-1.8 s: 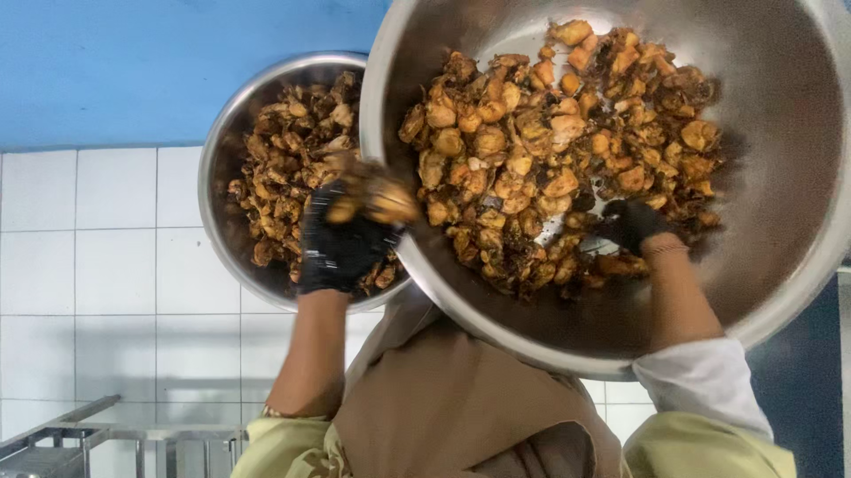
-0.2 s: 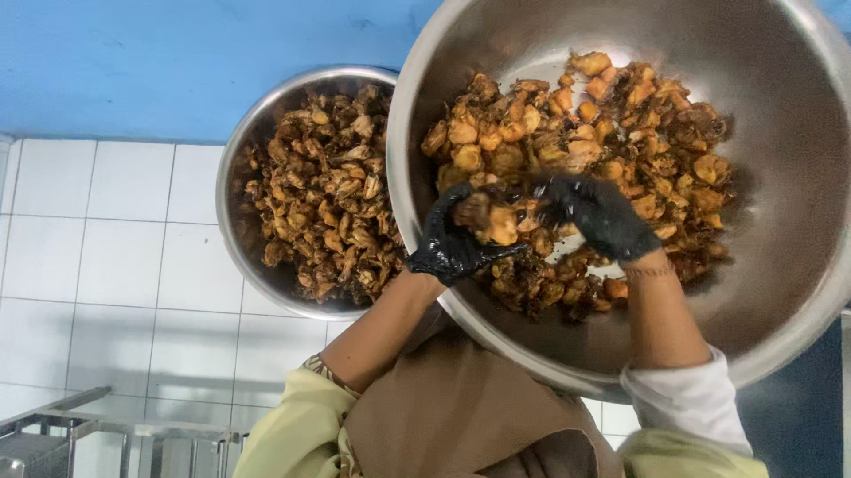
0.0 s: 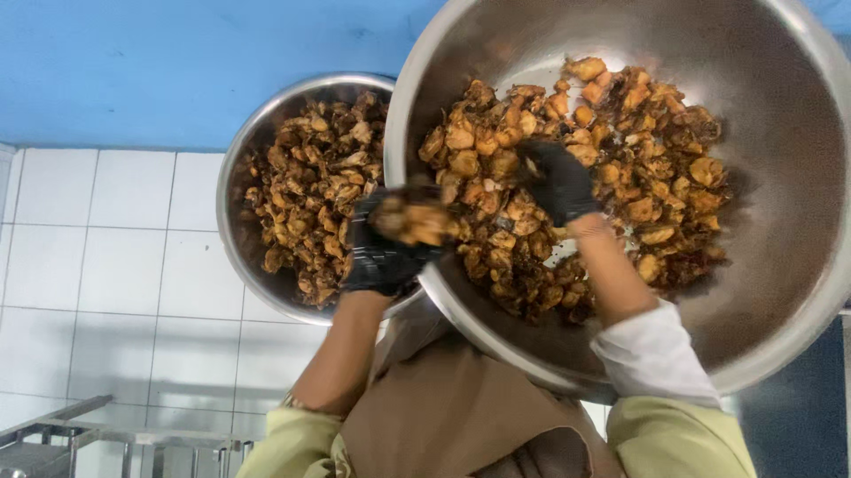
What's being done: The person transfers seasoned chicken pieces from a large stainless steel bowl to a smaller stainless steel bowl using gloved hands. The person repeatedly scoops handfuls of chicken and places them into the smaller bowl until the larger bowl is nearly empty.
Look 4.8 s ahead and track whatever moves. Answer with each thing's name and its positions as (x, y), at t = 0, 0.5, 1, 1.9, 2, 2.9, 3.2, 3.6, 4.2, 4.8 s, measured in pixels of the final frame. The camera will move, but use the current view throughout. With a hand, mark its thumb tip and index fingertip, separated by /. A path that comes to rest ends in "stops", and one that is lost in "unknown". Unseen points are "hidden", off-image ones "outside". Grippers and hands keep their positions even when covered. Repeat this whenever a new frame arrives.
handful of seasoned chicken pieces: (412, 219) (336, 157) hidden hidden hidden hidden hidden hidden hidden hidden
small brown chicken piece: hidden hidden (459, 205) (471, 212) (474, 220) (322, 163) hidden hidden hidden hidden
long pale chicken piece: hidden hidden hidden (569, 178) (562, 174) (580, 162) (501, 169) hidden hidden hidden
left hand: (376, 194)/(411, 192) (308, 160)/(318, 152) (466, 177)/(480, 170) (468, 181)/(496, 177) (469, 186)/(497, 178) (291, 163)/(305, 152) (440, 174)/(455, 162) (444, 177)/(461, 179) (427, 154)/(443, 151) (445, 159)/(440, 159)
right hand: (520, 172)/(520, 144) (522, 161)/(535, 145) (595, 135)/(596, 120) (582, 166)/(583, 158) (583, 162)/(583, 161) (585, 167)/(581, 144) (563, 174)/(551, 135) (540, 153)/(533, 124) (529, 157)/(543, 132) (523, 175)/(546, 152)

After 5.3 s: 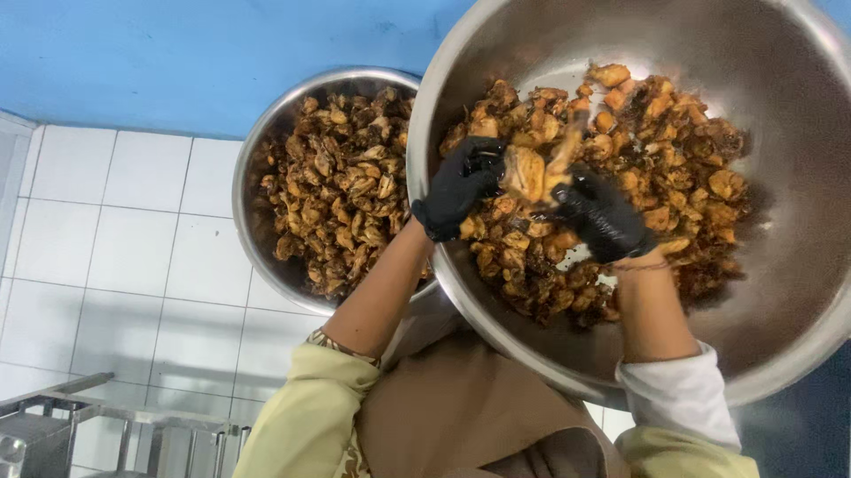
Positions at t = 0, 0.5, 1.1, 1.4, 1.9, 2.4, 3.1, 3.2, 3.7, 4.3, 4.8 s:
seasoned chicken wing: (535, 173) (408, 233) hidden hidden hidden hidden hidden hidden hidden hidden hidden
orange chicken piece: hidden hidden hidden (531, 120) (547, 135) (463, 204) hidden hidden hidden hidden hidden
seasoned chicken piece: hidden hidden hidden hidden hidden hidden hidden hidden (484, 177) (429, 221) (360, 206)
pale chicken drumette: hidden hidden hidden hidden hidden hidden hidden hidden hidden (494, 156) (368, 168)
left hand: (497, 166)/(501, 150) (394, 195)/(411, 200) (350, 168)/(337, 157) (460, 165)/(466, 148) (470, 164)/(477, 145) (463, 170)/(483, 182) (315, 205)/(332, 198) (338, 201)/(354, 192) (449, 177)/(467, 160) (423, 197)/(450, 162) (347, 183)/(368, 171)
right hand: (554, 187)/(546, 166) (542, 233)/(546, 176) (545, 150)/(541, 111) (511, 142)/(535, 102) (511, 145)/(526, 121) (551, 193)/(556, 132) (486, 200)/(484, 176) (473, 202)/(472, 182) (505, 158)/(501, 134) (504, 143)/(497, 151) (511, 198)/(508, 175)

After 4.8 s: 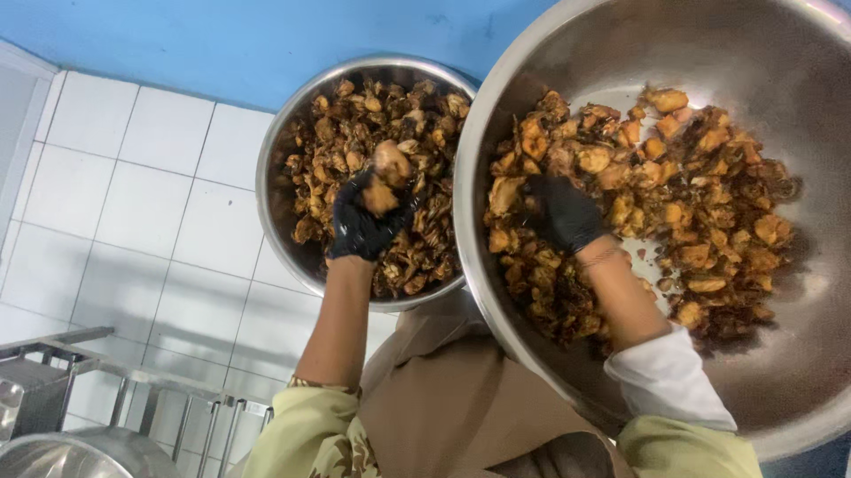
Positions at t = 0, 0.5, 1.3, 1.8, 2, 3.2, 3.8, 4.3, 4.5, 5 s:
golden chicken piece: hidden hidden (502, 172) (477, 220) (444, 212) hidden hidden hidden hidden hidden
seasoned chicken piece: hidden hidden hidden (562, 190) (474, 190) hidden hidden hidden hidden hidden
orange chicken piece: hidden hidden hidden hidden hidden (564, 238) (478, 240) (485, 243) (488, 242) (538, 267)
seasoned chicken piece: hidden hidden hidden hidden hidden hidden hidden hidden (533, 247) (572, 227)
left hand: (368, 173)/(389, 163) (367, 171)/(386, 159) (482, 186)/(494, 162) (464, 193)/(482, 188) (429, 185)/(455, 180) (470, 199)/(498, 184) (475, 206)/(499, 203) (470, 210)/(497, 208) (480, 212)/(505, 211) (543, 230)/(560, 220)
right hand: (529, 201)/(527, 177) (525, 212)/(523, 191) (549, 189)/(546, 154) (542, 215)/(551, 182) (541, 196)/(540, 163) (588, 244)/(543, 218) (513, 241)/(505, 221) (509, 253)/(510, 241) (531, 233)/(534, 226) (605, 227)/(600, 216)

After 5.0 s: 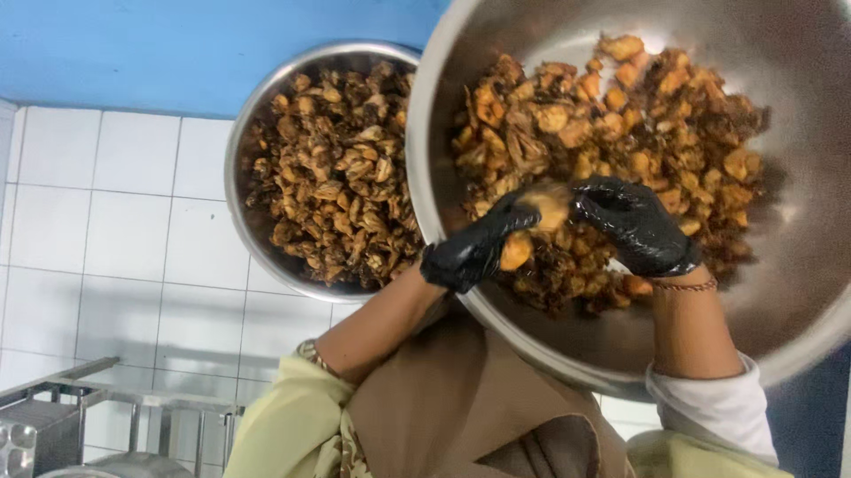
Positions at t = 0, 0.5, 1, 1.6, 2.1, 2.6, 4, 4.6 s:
orange chicken piece: (515, 251) (528, 212) hidden hidden hidden hidden hidden hidden
seasoned chicken piece: (545, 207) (530, 191) hidden hidden hidden hidden hidden hidden
golden chicken piece: hidden (615, 201) (475, 227) (473, 256) (332, 196) hidden hidden hidden
small brown chicken piece: hidden hidden (534, 226) (504, 224) (331, 180) hidden hidden hidden
dark brown chicken piece: hidden hidden hidden hidden hidden hidden (483, 233) (484, 252)
left hand: (515, 214)/(534, 202) (515, 194)/(531, 179) (473, 216)/(485, 185) (486, 227)/(503, 219) (315, 175)/(324, 171) (404, 195)/(417, 179) (478, 206)/(496, 189) (478, 222)/(492, 218)
right hand: (577, 204)/(573, 193) (594, 219)/(598, 185) (535, 234)/(541, 212) (575, 234)/(552, 202) (538, 271)/(546, 260) (565, 243)/(552, 221) (514, 276)/(507, 244) (567, 241)/(550, 201)

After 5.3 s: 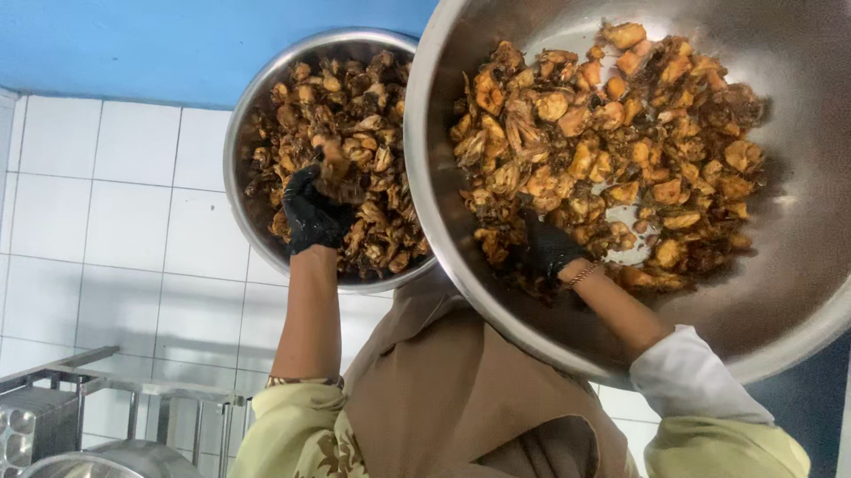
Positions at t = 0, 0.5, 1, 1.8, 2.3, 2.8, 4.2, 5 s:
seasoned chicken piece: hidden (531, 220) (474, 203) (493, 229) (323, 159) hidden hidden hidden
golden chicken piece: hidden hidden hidden (510, 192) (326, 144) hidden hidden hidden
left hand: (313, 168)/(328, 154) (404, 181)/(416, 155) (456, 181)/(473, 179) (487, 201)/(506, 180) (298, 150)/(312, 140) (371, 161)/(382, 146) (495, 186)/(513, 188) (504, 210)/(529, 188)
right hand: (529, 250)/(524, 217) (523, 202)/(521, 197) (504, 241)/(494, 214) (536, 206)/(531, 168) (545, 249)/(536, 236) (551, 235)/(539, 216) (549, 271)/(540, 247) (571, 287)/(555, 269)

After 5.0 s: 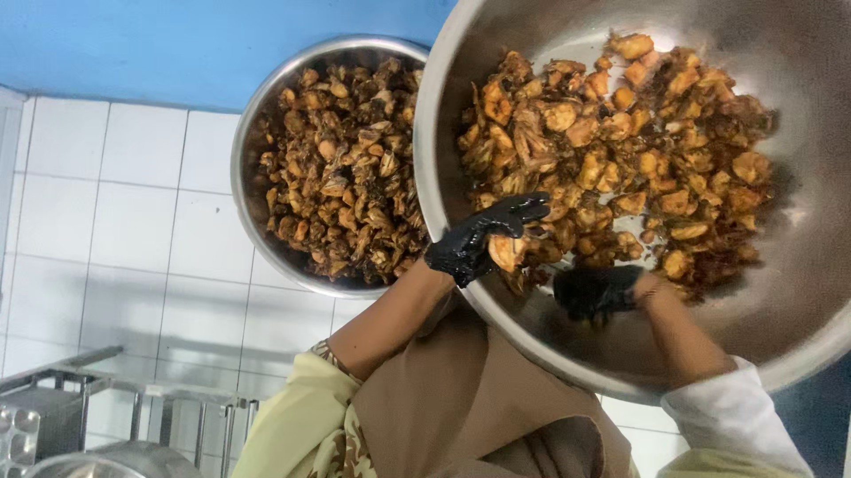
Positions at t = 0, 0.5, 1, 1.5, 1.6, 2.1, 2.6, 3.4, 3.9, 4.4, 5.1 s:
pale golden chicken piece: (507, 250) (467, 254) hidden hidden hidden hidden hidden hidden hidden hidden hidden
oblong golden chicken wing: hidden hidden hidden hidden hidden hidden hidden (506, 225) (485, 216) (496, 220) (403, 204)
golden chicken piece: hidden hidden hidden hidden hidden hidden hidden hidden (613, 214) (542, 205) (414, 173)
left hand: (514, 224)/(538, 205) (469, 222)/(486, 209) (296, 129)/(304, 124) (463, 166)/(479, 159) (479, 177)/(496, 167) (475, 191)/(495, 179) (480, 188)/(504, 181) (506, 186)/(517, 205) (480, 185)/(496, 191) (490, 185)/(501, 200) (397, 163)/(417, 163)
right hand: (574, 305)/(558, 287) (582, 237)/(586, 194) (652, 234)/(662, 222) (625, 239)/(621, 230) (635, 227)/(638, 225) (575, 224)/(590, 200) (573, 232)/(593, 205) (586, 226)/(591, 201) (610, 200)/(609, 198) (587, 209)/(568, 185) (604, 200)/(622, 163)

